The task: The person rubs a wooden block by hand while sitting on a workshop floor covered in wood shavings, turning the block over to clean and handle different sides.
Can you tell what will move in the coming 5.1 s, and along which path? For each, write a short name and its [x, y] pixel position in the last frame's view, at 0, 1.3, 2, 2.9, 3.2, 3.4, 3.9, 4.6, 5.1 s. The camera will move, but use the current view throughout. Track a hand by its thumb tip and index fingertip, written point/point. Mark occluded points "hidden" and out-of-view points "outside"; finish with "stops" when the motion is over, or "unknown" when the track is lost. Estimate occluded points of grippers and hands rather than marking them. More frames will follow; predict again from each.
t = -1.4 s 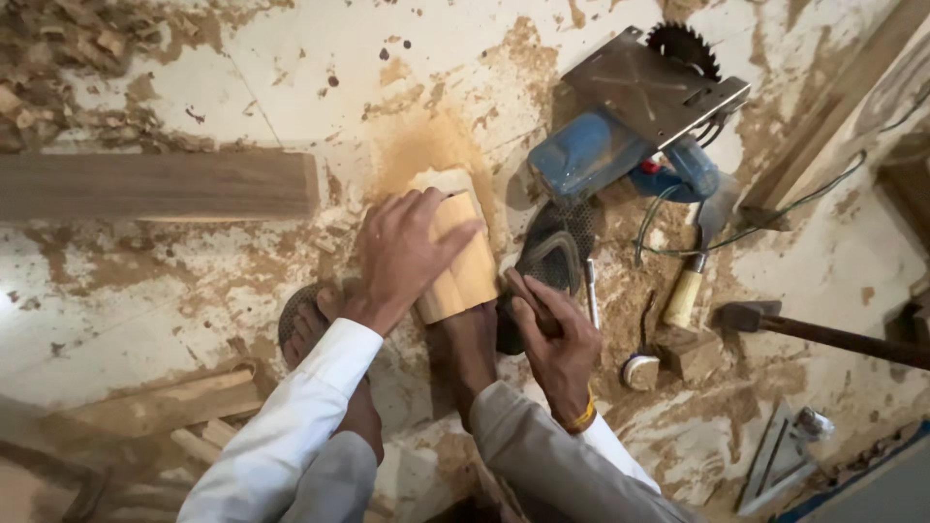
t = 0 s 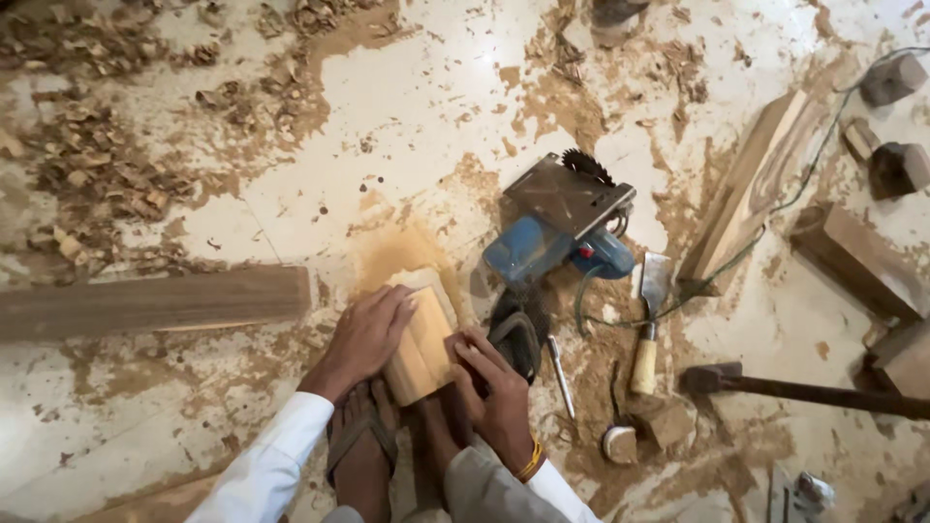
folded brown sandpaper: [461, 353] hidden hidden hidden hidden hidden hidden hidden [493, 228]
left hand: [413, 311]/[411, 302] [416, 386]/[390, 288] [424, 382]/[405, 294] [424, 381]/[401, 291] [427, 384]/[398, 284] [429, 389]/[404, 290] [430, 383]/[404, 287] [425, 374]/[403, 302] [441, 403]/[438, 323]
right hand: [463, 377]/[463, 350] [402, 309]/[429, 260] [418, 356]/[449, 293] [420, 349]/[451, 286] [413, 347]/[440, 282] [416, 337]/[441, 276] [409, 313]/[438, 258] [418, 368]/[445, 299] [482, 242]/[484, 212]

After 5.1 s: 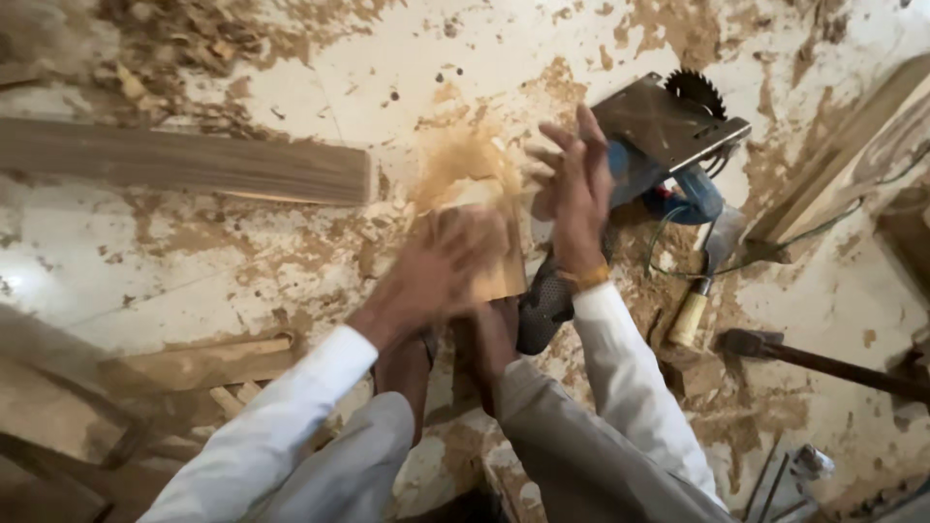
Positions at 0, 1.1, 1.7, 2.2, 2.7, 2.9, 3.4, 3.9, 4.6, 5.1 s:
light wooden block: [487, 254] [476, 254] [481, 249] [468, 247] [479, 244] [478, 251] [481, 254] [481, 255] [481, 250] [477, 247]
folded brown sandpaper: [584, 138] [558, 342] [503, 265] [487, 187] [495, 225] [493, 215] [486, 191] hidden hidden hidden
left hand: [491, 318]/[502, 236] [481, 329]/[490, 310] [476, 203]/[472, 206] [466, 304]/[460, 191] [463, 297]/[460, 200] [465, 298]/[461, 194] [470, 303]/[463, 193] [464, 303]/[462, 204] [471, 300]/[465, 188] [469, 296]/[462, 191]
right hand: [570, 153]/[575, 118] [555, 355]/[562, 315] [503, 304]/[503, 253] [499, 263]/[493, 222] [513, 265]/[505, 220] [501, 281]/[498, 244] [508, 256]/[498, 214] [502, 289]/[498, 241] [515, 249]/[502, 206] [508, 245]/[491, 198]

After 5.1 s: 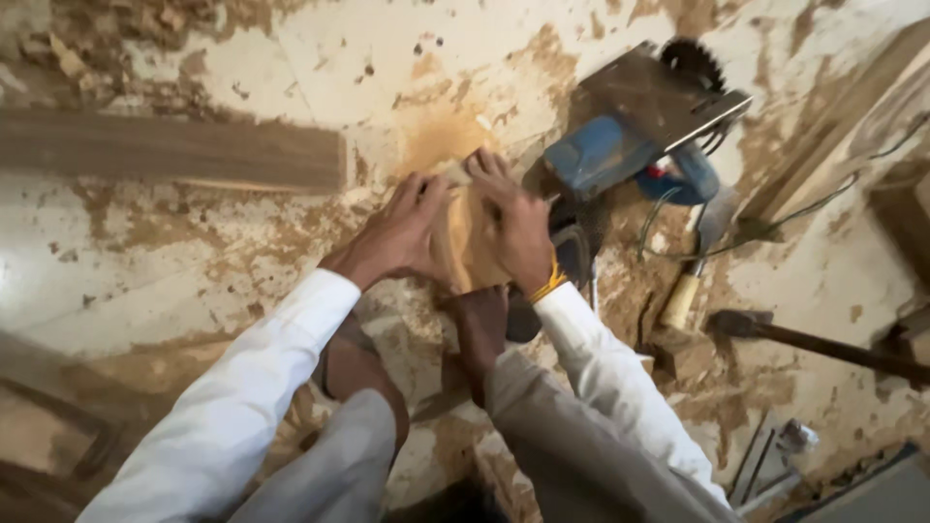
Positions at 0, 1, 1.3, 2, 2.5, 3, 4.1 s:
folded brown sandpaper: hidden hidden hidden [494, 258] [483, 215] [471, 174] [498, 271]
right hand: [499, 236]/[482, 189] [497, 253]/[484, 199] [490, 239]/[482, 188] [505, 271]/[492, 229] [487, 269]/[475, 219] [496, 241]/[481, 192] [504, 290]/[493, 246]

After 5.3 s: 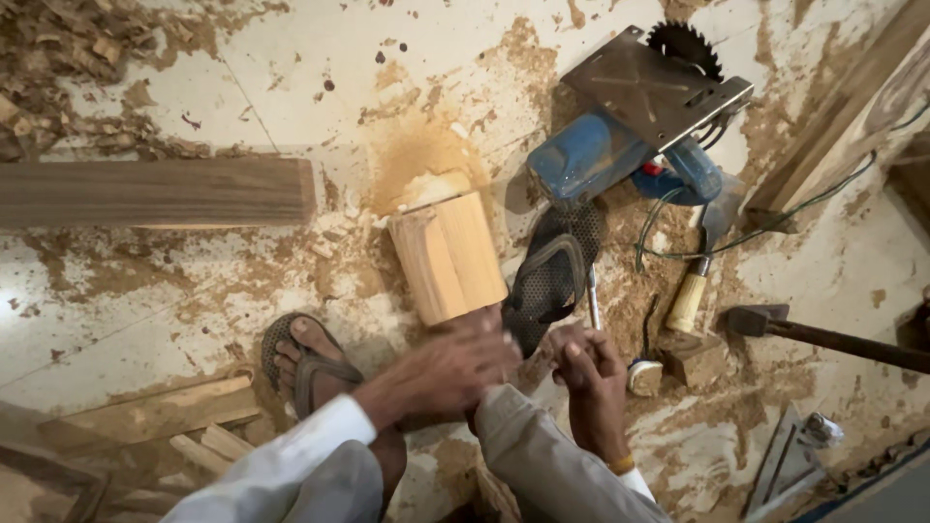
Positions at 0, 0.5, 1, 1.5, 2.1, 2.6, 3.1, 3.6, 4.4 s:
folded brown sandpaper: [564, 346] [492, 364] [490, 353] [488, 280] [467, 274] [464, 279] [450, 214] [437, 195] [435, 189]
left hand: [494, 388]/[514, 364] [488, 362]/[490, 344] [488, 355]/[485, 336] [454, 293]/[440, 259] [443, 329]/[410, 185] [438, 325]/[406, 187] [437, 324]/[408, 192] [442, 324]/[408, 186] [441, 322]/[401, 185]
right hand: [572, 344]/[574, 332] [502, 374]/[518, 355] [509, 384]/[516, 350] [492, 322]/[493, 285] [486, 286]/[472, 246] [465, 307]/[462, 258] [481, 274]/[454, 228] [470, 257]/[451, 207] [473, 259]/[457, 206]

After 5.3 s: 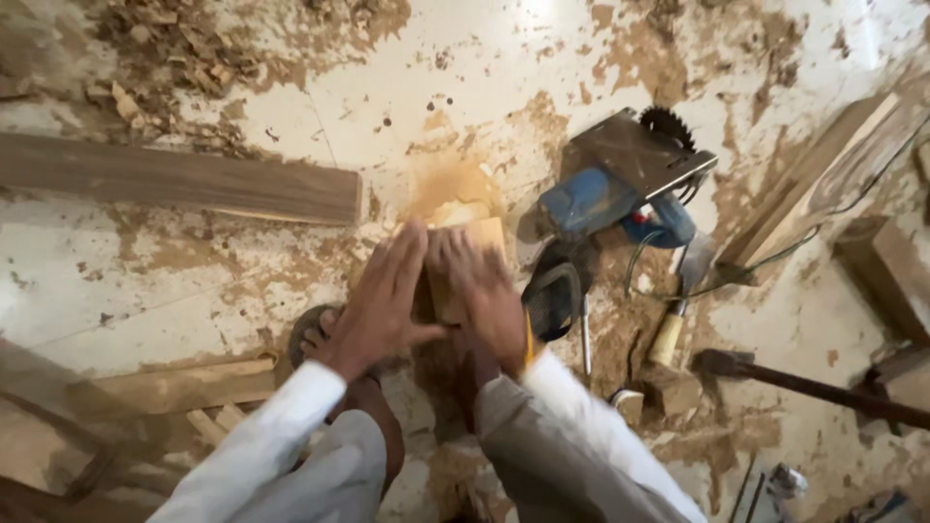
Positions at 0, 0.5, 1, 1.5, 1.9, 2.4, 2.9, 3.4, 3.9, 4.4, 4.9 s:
folded brown sandpaper: [440, 244] [457, 304] [458, 289] [468, 320] [484, 344] [471, 332] [475, 361] [462, 291] [463, 293] [468, 298] [467, 300]
left hand: [449, 339]/[416, 238] [434, 318]/[450, 291] [440, 318]/[448, 306] [457, 327]/[452, 325] [456, 332]/[455, 332] [448, 331]/[449, 318] [452, 357]/[453, 349] [449, 310]/[459, 301] [461, 356]/[462, 290] [468, 398]/[454, 307] [466, 383]/[453, 287]
right hand: [456, 313]/[452, 261] [465, 334]/[454, 301] [467, 338]/[464, 310] [486, 332]/[480, 329] [477, 355]/[482, 343] [472, 350]/[483, 344] [469, 376]/[474, 356] [488, 352]/[475, 296] [471, 361]/[465, 300] [480, 373]/[485, 309] [464, 340]/[473, 279]

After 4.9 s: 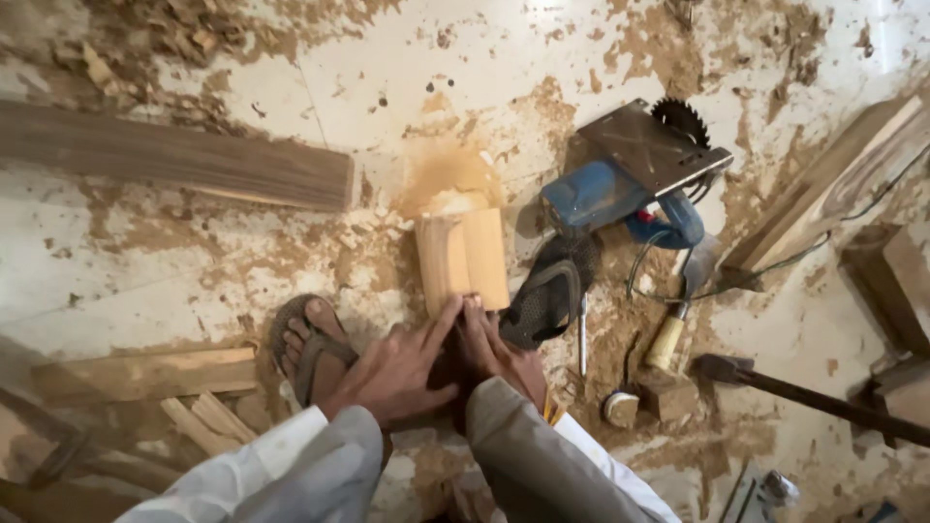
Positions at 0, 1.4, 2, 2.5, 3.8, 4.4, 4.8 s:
folded brown sandpaper: [469, 302] [457, 261] hidden hidden [469, 338] [452, 301] [455, 297]
left hand: [464, 388]/[455, 287] [478, 357]/[442, 241] [482, 318]/[440, 199] [467, 359]/[426, 254] [446, 329]/[446, 323] [438, 275]/[430, 294] [437, 271]/[425, 289]
right hand: [465, 343]/[478, 281] [464, 298]/[464, 248] [481, 277]/[463, 225] [475, 291]/[445, 250] [476, 346]/[476, 323] [452, 282]/[469, 281] [451, 278]/[462, 275]

